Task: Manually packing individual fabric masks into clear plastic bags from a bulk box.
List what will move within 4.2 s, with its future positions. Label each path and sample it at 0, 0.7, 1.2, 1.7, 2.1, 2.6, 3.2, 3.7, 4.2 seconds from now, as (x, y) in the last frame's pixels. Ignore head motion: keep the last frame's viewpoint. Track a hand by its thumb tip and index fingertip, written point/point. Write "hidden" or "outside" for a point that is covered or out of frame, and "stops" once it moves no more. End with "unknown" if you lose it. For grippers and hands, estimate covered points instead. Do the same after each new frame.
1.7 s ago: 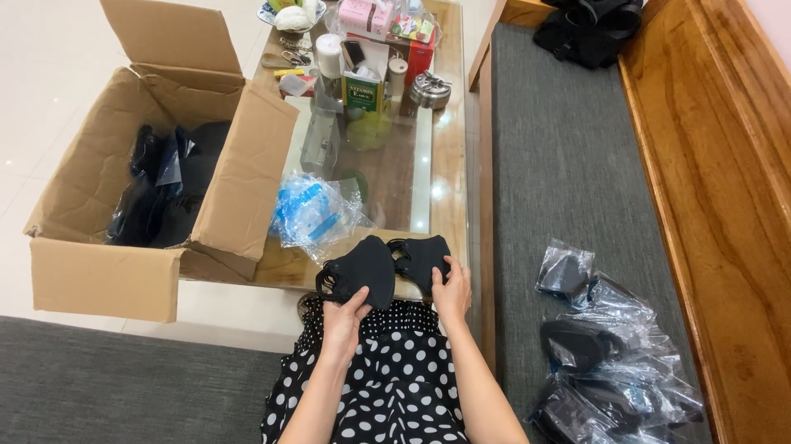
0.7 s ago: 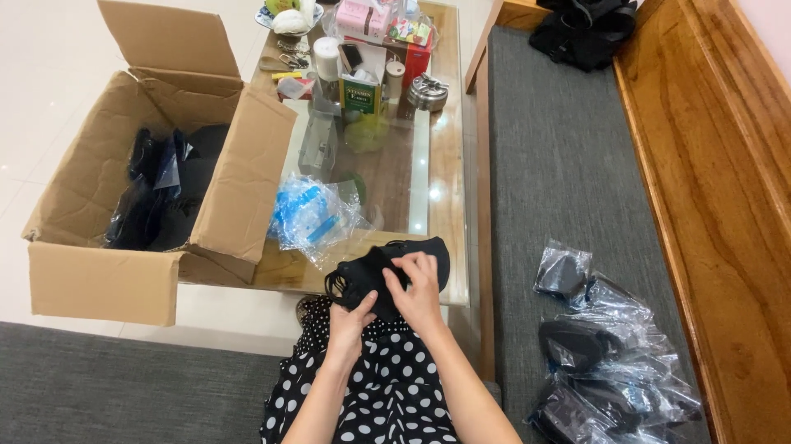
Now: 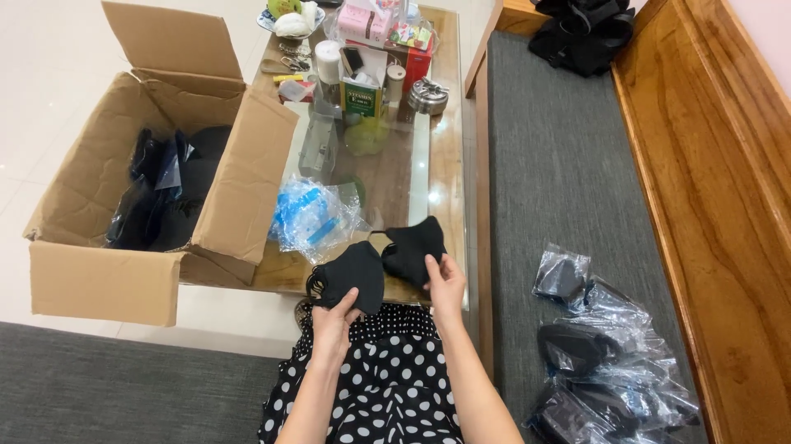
stack of black fabric masks: (351, 279) (358, 279) (365, 280) (375, 292) (364, 288) (360, 287) (348, 280) (354, 279) (359, 278)
black fabric mask: (353, 275) (361, 275) (368, 277) (381, 288) (375, 277) (373, 273) (417, 261) stops
left hand: (359, 285)/(343, 279) (361, 292)/(354, 278) (364, 289)/(359, 276) (381, 297)/(380, 286) (372, 291)/(368, 282) (373, 292)/(363, 277) (353, 290)/(337, 274) (357, 290)/(343, 274) (362, 290)/(350, 274)
right hand: (430, 259)/(430, 261) (434, 272)/(451, 255) (433, 266)/(440, 256) (395, 267)/(399, 255) (387, 282)/(390, 274) (395, 280)/(390, 276) (435, 268)/(441, 263) (434, 272)/(447, 256) (433, 271)/(439, 258)

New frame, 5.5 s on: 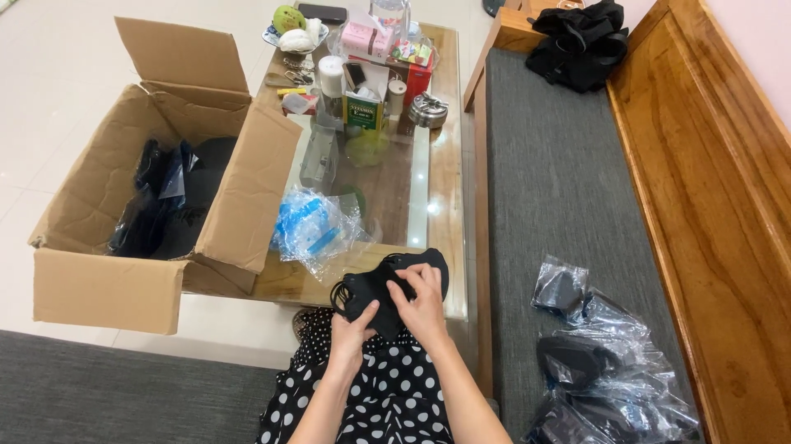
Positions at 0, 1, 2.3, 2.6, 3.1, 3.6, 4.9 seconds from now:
stack of black fabric masks: (371, 301) (352, 290) (363, 288) (367, 292) (377, 307) (362, 302) (352, 290)
black fabric mask: (378, 292) (415, 262) (420, 272) (420, 271) (423, 267) (423, 267) hidden
black fabric mask: hidden (357, 286) (367, 285) (370, 289) (384, 303) (376, 293) (417, 273)
left hand: (377, 302)/(372, 292) (357, 300)/(346, 283) (365, 299)/(355, 283) (365, 300)/(357, 285) (382, 308)/(377, 295) (372, 303)/(366, 297) (353, 299)/(340, 287)
right hand: (391, 283)/(394, 275) (431, 269)/(431, 268) (434, 282)/(438, 272) (432, 275)/(433, 266) (397, 278)/(398, 268) (389, 296)/(388, 288) (434, 280)/(444, 270)

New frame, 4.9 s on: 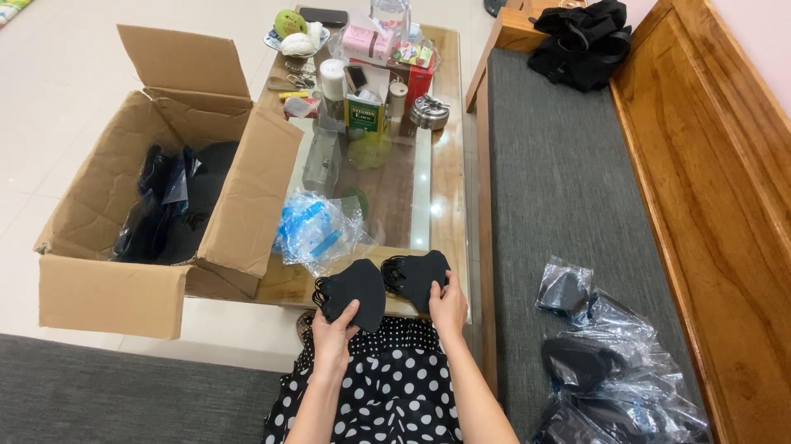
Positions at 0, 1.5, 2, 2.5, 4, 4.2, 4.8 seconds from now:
stack of black fabric masks: (353, 294) (380, 315) (362, 306) (365, 304) (363, 296) (369, 297) (379, 314)
black fabric mask: (356, 291) (386, 311) (376, 296) (394, 274) (420, 274) stops
black fabric mask: hidden hidden hidden (366, 301) (366, 293) (371, 294) (383, 311)
left hand: (355, 302)/(342, 291) (384, 312)/(379, 302) (376, 308)/(369, 301) (371, 309)/(358, 294) (362, 302)/(351, 292) (366, 303)/(359, 292) (383, 313)/(378, 300)
right hand: (436, 282)/(447, 272) (397, 285)/(395, 277) (390, 302)/(388, 295) (412, 281)/(409, 279) (433, 281)/(440, 270) (423, 272)/(431, 259) (395, 285)/(391, 275)

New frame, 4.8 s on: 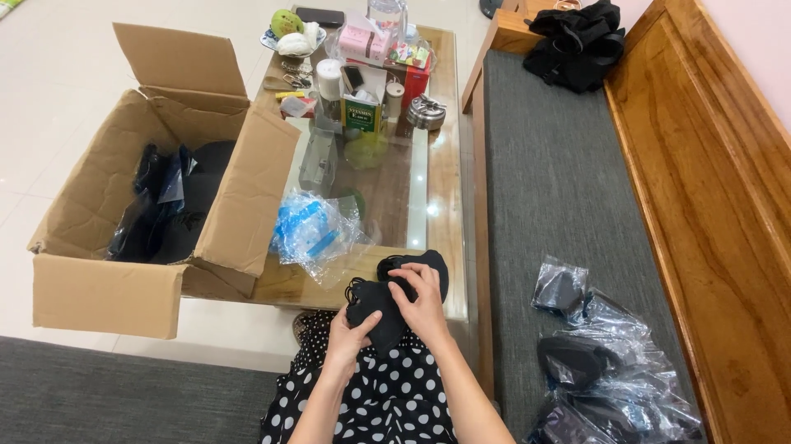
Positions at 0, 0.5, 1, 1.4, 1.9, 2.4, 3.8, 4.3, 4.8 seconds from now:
stack of black fabric masks: (376, 313) (359, 307) (359, 305) (359, 308) (344, 295) (349, 295) (371, 312) (358, 308) (348, 299)
black fabric mask: (379, 311) (366, 296) (368, 292) (371, 288) (414, 275) (414, 275) (420, 271) (420, 271) hidden
black fabric mask: hidden hidden hidden hidden (345, 292) (351, 293) (375, 306) (368, 293) (411, 269)
left hand: (380, 312)/(375, 300) (367, 305)/(361, 299) (371, 306)/(360, 296) (363, 307)/(357, 298) (347, 303)/(335, 295) (350, 303)/(338, 293) (377, 310)/(371, 303) (369, 306)/(358, 300) (350, 303)/(338, 292)
right hand: (392, 285)/(388, 274) (381, 305)/(382, 297) (391, 296)/(388, 298) (400, 292)/(395, 283) (433, 283)/(441, 275) (431, 284)/(436, 271) (387, 285)/(389, 277) (384, 295)/(384, 298) (430, 272)/(431, 272)

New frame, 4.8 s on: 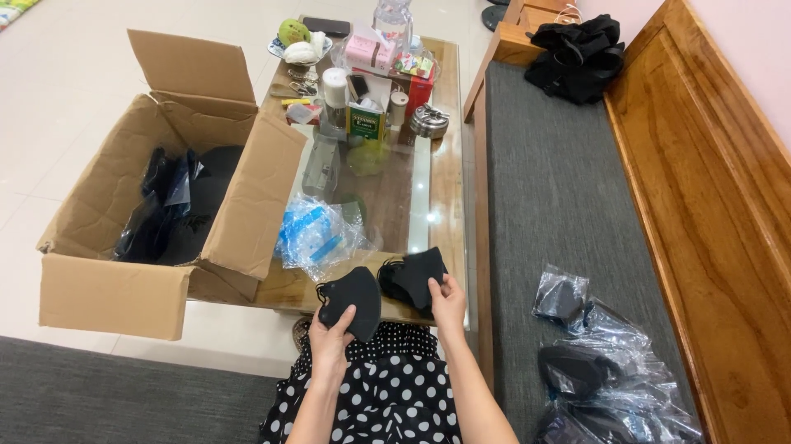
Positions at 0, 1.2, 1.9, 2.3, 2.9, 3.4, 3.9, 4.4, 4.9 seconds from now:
stack of black fabric masks: (351, 303) (363, 305) (373, 318) (360, 311) (354, 308) (347, 300) (350, 300) (356, 299) (365, 302)
black fabric mask: (353, 301) (366, 303) (378, 311) (370, 295) (386, 279) (414, 279) stops
left hand: (353, 308)/(341, 297) (360, 306)/(355, 299) (374, 313)/(370, 308) (364, 305)/(358, 301) (356, 310)/(332, 294) (350, 308)/(325, 295) (353, 308)/(330, 294) (355, 306)/(337, 293) (363, 308)/(350, 294)
right hand: (433, 278)/(434, 278) (422, 275)/(428, 264) (388, 292)/(385, 287) (379, 308)/(380, 309) (410, 284)/(406, 276) (433, 284)/(440, 278) (432, 287)/(440, 272) (431, 287)/(437, 274) (420, 277)/(422, 265)

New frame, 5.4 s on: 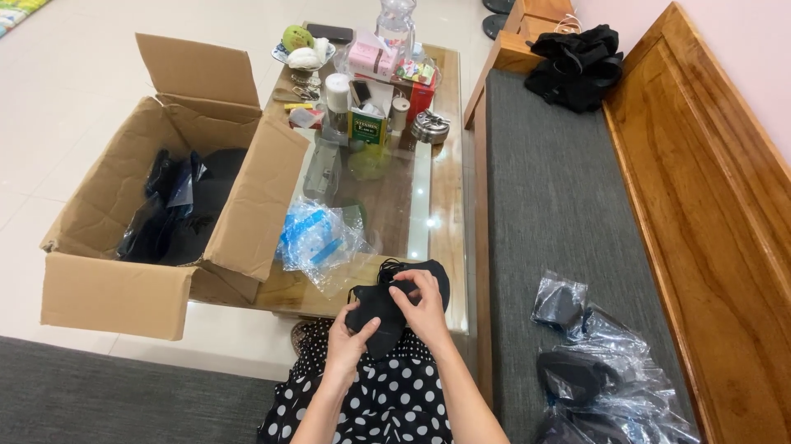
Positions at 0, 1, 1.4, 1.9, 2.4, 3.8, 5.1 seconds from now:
stack of black fabric masks: (376, 317) (372, 323) (373, 317) (348, 302) (354, 304) (396, 289) (364, 313)
black fabric mask: (379, 312) (372, 295) (402, 269) (413, 279) (414, 283) hidden (421, 283)
black fabric mask: hidden hidden (375, 314) (351, 300) (357, 302) (396, 289) (377, 295)
left hand: (377, 319)/(366, 303) (370, 316)/(352, 295) (373, 321)/(344, 292) (351, 313)/(327, 297) (359, 314)/(353, 301) (371, 313)/(367, 305) (374, 322)/(369, 306)
right hand: (393, 289)/(393, 280) (398, 293)/(395, 288) (421, 276)/(420, 276) (432, 283)/(434, 282) (432, 288)/(439, 282) (403, 287)/(402, 279) (394, 298)/(391, 293)

